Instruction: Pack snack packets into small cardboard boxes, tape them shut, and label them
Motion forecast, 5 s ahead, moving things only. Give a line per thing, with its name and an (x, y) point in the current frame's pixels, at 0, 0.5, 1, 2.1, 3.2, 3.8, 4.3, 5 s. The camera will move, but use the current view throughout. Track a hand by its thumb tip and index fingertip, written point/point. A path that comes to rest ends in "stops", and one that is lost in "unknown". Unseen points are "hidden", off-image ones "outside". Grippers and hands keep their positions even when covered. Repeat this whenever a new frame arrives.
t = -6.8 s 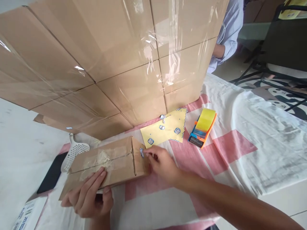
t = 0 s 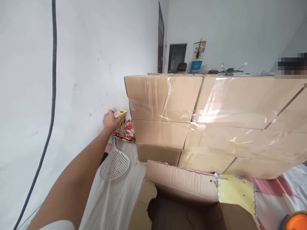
yellow snack carton: (120, 116) (109, 190) outside (178, 227) outside outside outside hidden
left hand: (121, 118)/(114, 113) (77, 177)/(70, 169) outside/(156, 206) (140, 219)/(149, 173) (143, 211)/(138, 174) outside/(148, 225) outside outside

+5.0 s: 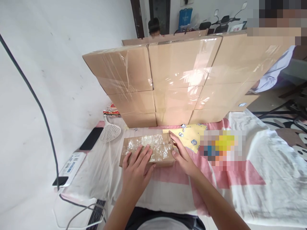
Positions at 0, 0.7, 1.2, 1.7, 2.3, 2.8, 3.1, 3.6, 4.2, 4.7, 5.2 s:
orange tape dispenser with yellow roll: (220, 146) (220, 146) (220, 146) (219, 148) (219, 148) (218, 149) (219, 148) (218, 148) (214, 155) (214, 156) (212, 156)
left hand: (152, 162)/(153, 151) (151, 162)/(153, 153) (152, 163)/(151, 150) (155, 161)/(153, 151) (155, 160)/(152, 147) (155, 160)/(151, 144) (155, 160)/(152, 147) (153, 160)/(151, 147) (218, 167)/(214, 167) (215, 165)/(215, 168) (214, 169)/(211, 170)
right hand: (172, 150)/(168, 138) (171, 150)/(165, 143) (243, 152)/(255, 148) (220, 144)/(218, 142) (218, 146)/(218, 144) (218, 147)/(217, 144) (219, 147)/(218, 145) (220, 147)/(218, 145) (223, 154)/(215, 158) (224, 152)/(220, 161) (222, 152)/(219, 162)

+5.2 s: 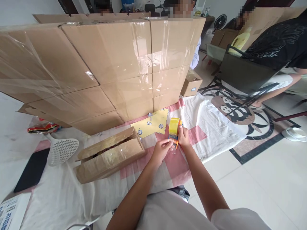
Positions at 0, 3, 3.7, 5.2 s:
orange tape dispenser with yellow roll: (174, 132) (181, 139) (180, 129) (180, 129)
strip of clear tape: (172, 147) (159, 162) (153, 156) (120, 141)
left hand: (175, 141)/(175, 142) (156, 156)/(158, 162) (146, 157)/(150, 158) (121, 157)/(116, 143)
right hand: (179, 125)/(179, 134) (195, 127)/(188, 131) (165, 145)/(166, 145) (124, 133)/(127, 137)

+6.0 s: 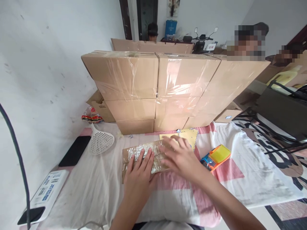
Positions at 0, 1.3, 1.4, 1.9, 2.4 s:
small cardboard box with old tape: (148, 158) (147, 158) (148, 159) (164, 156) (256, 140)
left hand: (157, 168)/(155, 153) (157, 171)/(156, 154) (157, 173)/(156, 155) (142, 174)/(144, 166) (152, 175)/(152, 175)
right hand: (163, 158)/(159, 145) (164, 171)/(160, 156) (165, 173)/(162, 152) (183, 175)/(194, 142) (244, 153)/(291, 159)

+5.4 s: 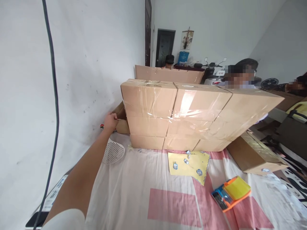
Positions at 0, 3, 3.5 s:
small open cardboard box: (121, 120) hidden (165, 187)
red snack packet: (102, 127) (159, 178) (156, 173)
left hand: (119, 116)/(117, 116) (180, 157)/(179, 165) (176, 172)/(169, 167)

